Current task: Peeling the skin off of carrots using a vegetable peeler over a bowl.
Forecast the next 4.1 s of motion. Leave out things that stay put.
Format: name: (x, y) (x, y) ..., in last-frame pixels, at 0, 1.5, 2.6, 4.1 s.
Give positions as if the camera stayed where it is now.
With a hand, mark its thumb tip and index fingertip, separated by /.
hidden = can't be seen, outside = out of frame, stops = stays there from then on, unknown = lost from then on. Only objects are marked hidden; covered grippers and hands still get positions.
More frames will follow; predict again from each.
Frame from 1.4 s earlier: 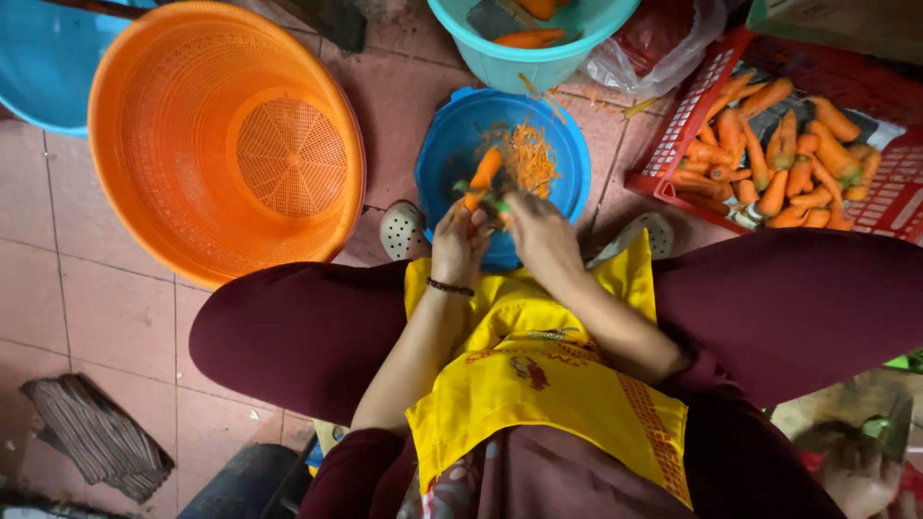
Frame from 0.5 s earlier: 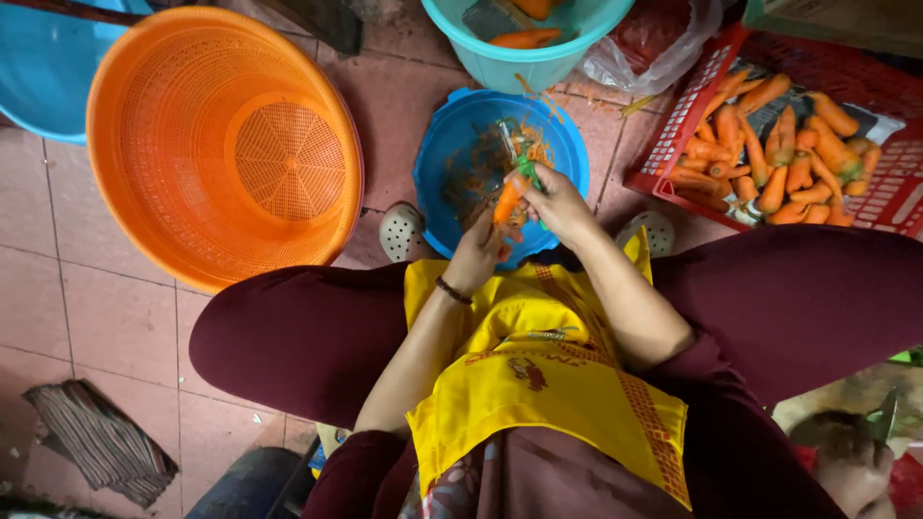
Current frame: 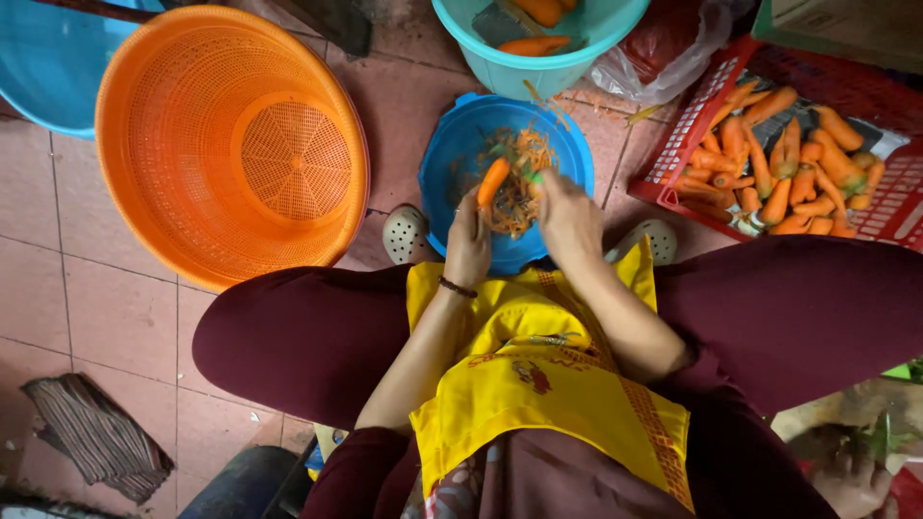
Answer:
green-handled vegetable peeler: (525, 170) (502, 189) (526, 167) (547, 160)
curved orange carrot: (492, 183) (473, 193) (488, 200) (513, 192)
left hand: (479, 207)/(487, 183) (462, 210)/(471, 196) (470, 211)/(482, 205) (507, 234)/(503, 230)
right hand: (543, 191)/(541, 185) (520, 212)/(523, 207) (527, 198)/(533, 178) (518, 186)/(529, 192)

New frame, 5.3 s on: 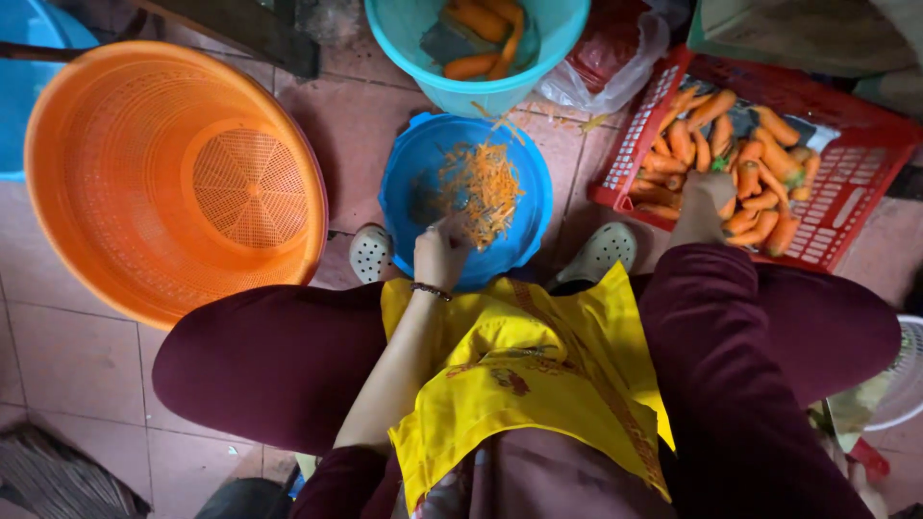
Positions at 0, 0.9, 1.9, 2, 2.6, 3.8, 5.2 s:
green-handled vegetable peeler: (718, 163) (549, 159) (495, 206) (476, 217) (505, 184) (468, 206) (487, 182)
slender tapered orange carrot: hidden (433, 193) (454, 204) (462, 199) (458, 199) (439, 202) (453, 204)
left hand: (461, 239)/(467, 221) (444, 214)/(440, 204) (456, 229)/(449, 215) (453, 231)/(448, 217) (443, 227)/(448, 214) (440, 230)/(432, 217) (448, 234)/(444, 222)
right hand: (697, 147)/(727, 155) (559, 173)/(549, 172) (502, 223)/(506, 210) (493, 231)/(494, 221) (513, 204)/(517, 194) (476, 222)/(487, 217) (496, 198)/(505, 189)

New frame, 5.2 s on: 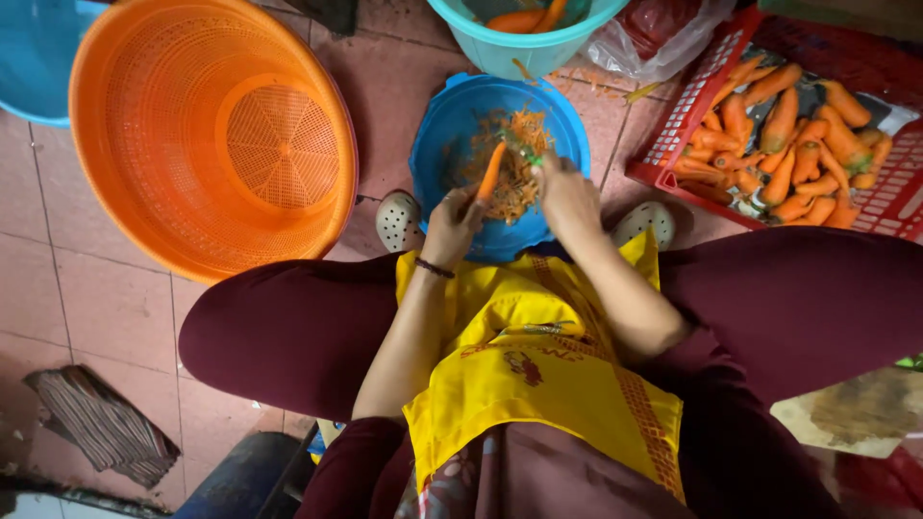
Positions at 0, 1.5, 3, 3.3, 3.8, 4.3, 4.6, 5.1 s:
green-handled vegetable peeler: (528, 153) (512, 168) (556, 143) (505, 164) (538, 145) (533, 145) (532, 155) (506, 172)
slender tapered orange carrot: (490, 173) (489, 178) (520, 185) (471, 159) (511, 187) (497, 175) (488, 193) (478, 206)
left hand: (483, 204)/(479, 190) (471, 197)/(479, 187) (504, 202)/(503, 194) (472, 185)/(479, 178) (490, 206)/(499, 209) (477, 200)/(487, 195) (480, 223)/(483, 232) (468, 243)/(472, 223)
right hand: (536, 170)/(545, 161) (519, 178)/(528, 178) (517, 164)/(532, 160) (517, 180)/(521, 173) (550, 160)/(549, 147) (538, 159)/(538, 146) (540, 166)/(543, 150) (522, 190)/(520, 174)

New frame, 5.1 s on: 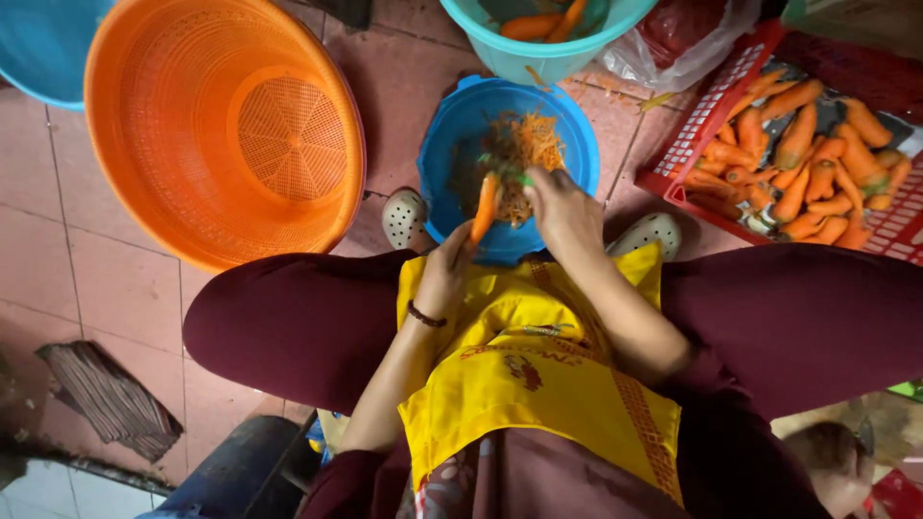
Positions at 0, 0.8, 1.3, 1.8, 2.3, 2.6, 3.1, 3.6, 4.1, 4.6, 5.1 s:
green-handled vegetable peeler: (513, 174) (509, 177) (526, 170) (523, 178) (500, 190) (493, 204) (495, 195) (510, 169) (533, 147) (503, 191) (480, 218)
slender tapered orange carrot: (485, 208) (489, 206) (488, 201) (481, 193) (488, 192) (483, 189) (484, 187) (480, 194) (493, 202) (475, 197) (468, 189)
left hand: (473, 244)/(478, 224) (473, 239)/(483, 226) (466, 235)/(483, 227) (460, 229)/(477, 219) (473, 229)/(478, 205) (471, 226)/(473, 205) (473, 224)/(477, 203) (465, 229)/(476, 204) (473, 238)/(487, 233) (465, 233)/(474, 209) (465, 230)/(458, 203)
right hand: (530, 193)/(529, 176) (526, 196)/(528, 181) (535, 187)/(535, 173) (525, 191)/(530, 173) (523, 203)/(525, 201) (515, 223)/(512, 206) (516, 210)/(517, 200) (527, 188)/(529, 182) (544, 171)/(545, 161) (515, 208)/(517, 192) (497, 235)/(495, 215)

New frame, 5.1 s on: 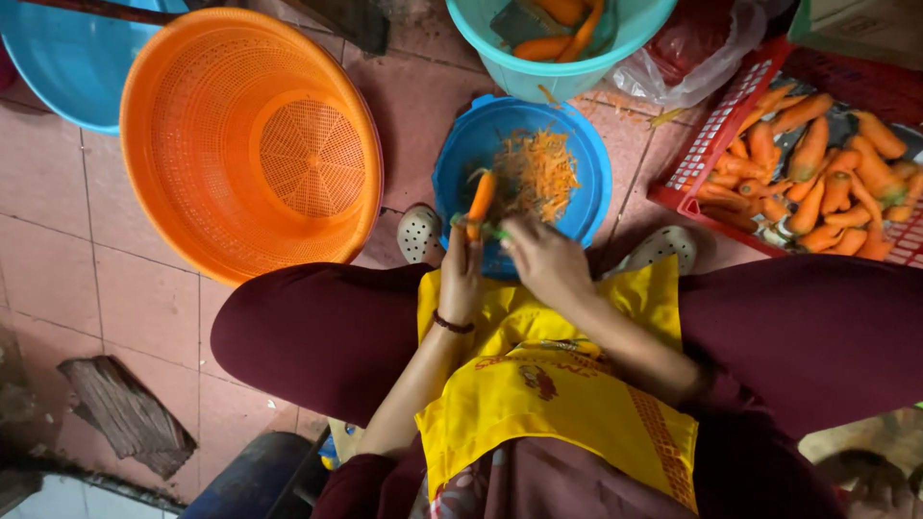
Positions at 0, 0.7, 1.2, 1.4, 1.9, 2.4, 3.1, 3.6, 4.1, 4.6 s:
green-handled vegetable peeler: (492, 231) (532, 178) (501, 212) (519, 192) (531, 175) (547, 177) (524, 184) (546, 162) (526, 191) (502, 225)
left hand: (478, 242)/(471, 217) (471, 242)/(475, 218) (459, 235)/(469, 206) (482, 240)/(474, 212) (466, 237)/(478, 216) (468, 236)/(484, 225) (471, 243)/(479, 214) (474, 240)/(477, 213) (462, 234)/(483, 223) (466, 237)/(476, 216)
right hand: (509, 247)/(507, 227) (549, 197)/(548, 182) (516, 228)/(518, 215) (529, 205)/(530, 191) (545, 192)/(544, 181) (552, 194)/(552, 184) (543, 198)/(541, 183) (563, 183)/(563, 171) (541, 208)/(543, 197) (521, 240)/(520, 224)

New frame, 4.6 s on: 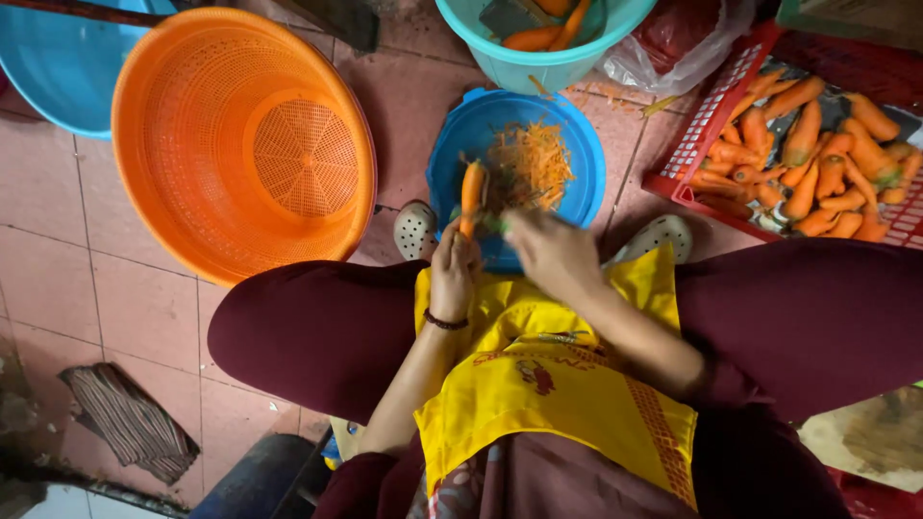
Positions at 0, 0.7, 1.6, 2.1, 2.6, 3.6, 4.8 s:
green-handled vegetable peeler: (493, 222) (526, 168) (521, 170) (528, 165) (520, 204) (521, 179) (536, 171)
slender tapered orange carrot: (470, 199) (489, 207) (483, 201) (482, 203) (477, 203) (482, 215) (473, 219)
left hand: (458, 236)/(467, 214) (469, 240)/(482, 224) (476, 245)/(483, 224) (471, 244)/(481, 229) (459, 236)/(481, 231) (482, 241)/(487, 218) (454, 233)/(468, 222)
right hand: (513, 236)/(511, 221) (542, 187)/(542, 174) (536, 183)/(532, 165) (545, 183)/(542, 166) (532, 214)/(524, 199) (533, 193)/(541, 189) (546, 194)/(548, 172)

